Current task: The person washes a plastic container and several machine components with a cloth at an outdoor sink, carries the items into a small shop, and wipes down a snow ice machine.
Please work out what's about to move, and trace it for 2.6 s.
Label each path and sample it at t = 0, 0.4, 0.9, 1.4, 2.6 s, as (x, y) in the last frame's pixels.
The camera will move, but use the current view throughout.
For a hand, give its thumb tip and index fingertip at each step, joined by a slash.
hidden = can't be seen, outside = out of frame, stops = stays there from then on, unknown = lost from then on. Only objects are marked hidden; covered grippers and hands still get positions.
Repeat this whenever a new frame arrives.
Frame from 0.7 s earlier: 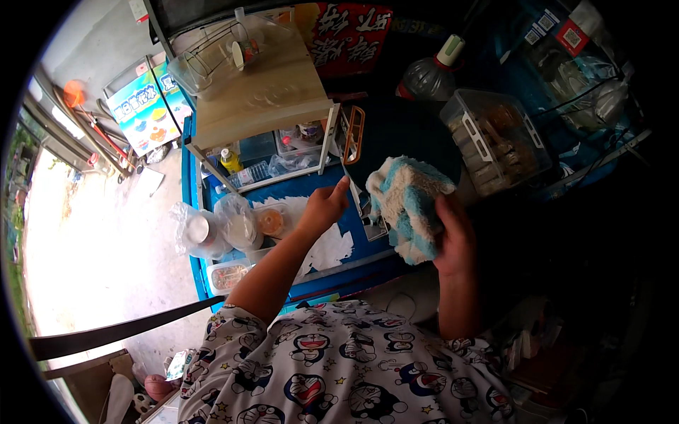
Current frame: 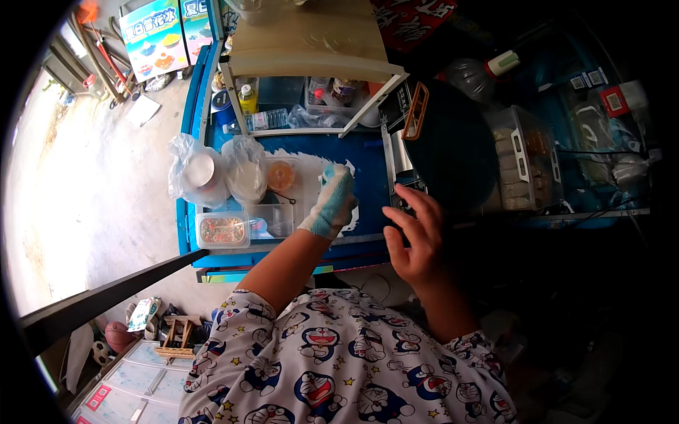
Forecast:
blue and white striped cloth: (332, 199) (383, 167) (381, 211) (378, 170) (362, 164)
left hand: (351, 198)/(352, 190) (400, 165)/(393, 143) (395, 217)/(395, 201) (413, 154)/(416, 151) (390, 154)/(392, 150)
right hand: (392, 229)/(394, 211) (501, 224)/(512, 216) (501, 212)/(508, 201) (501, 213)/(500, 197) (495, 215)/(491, 201)

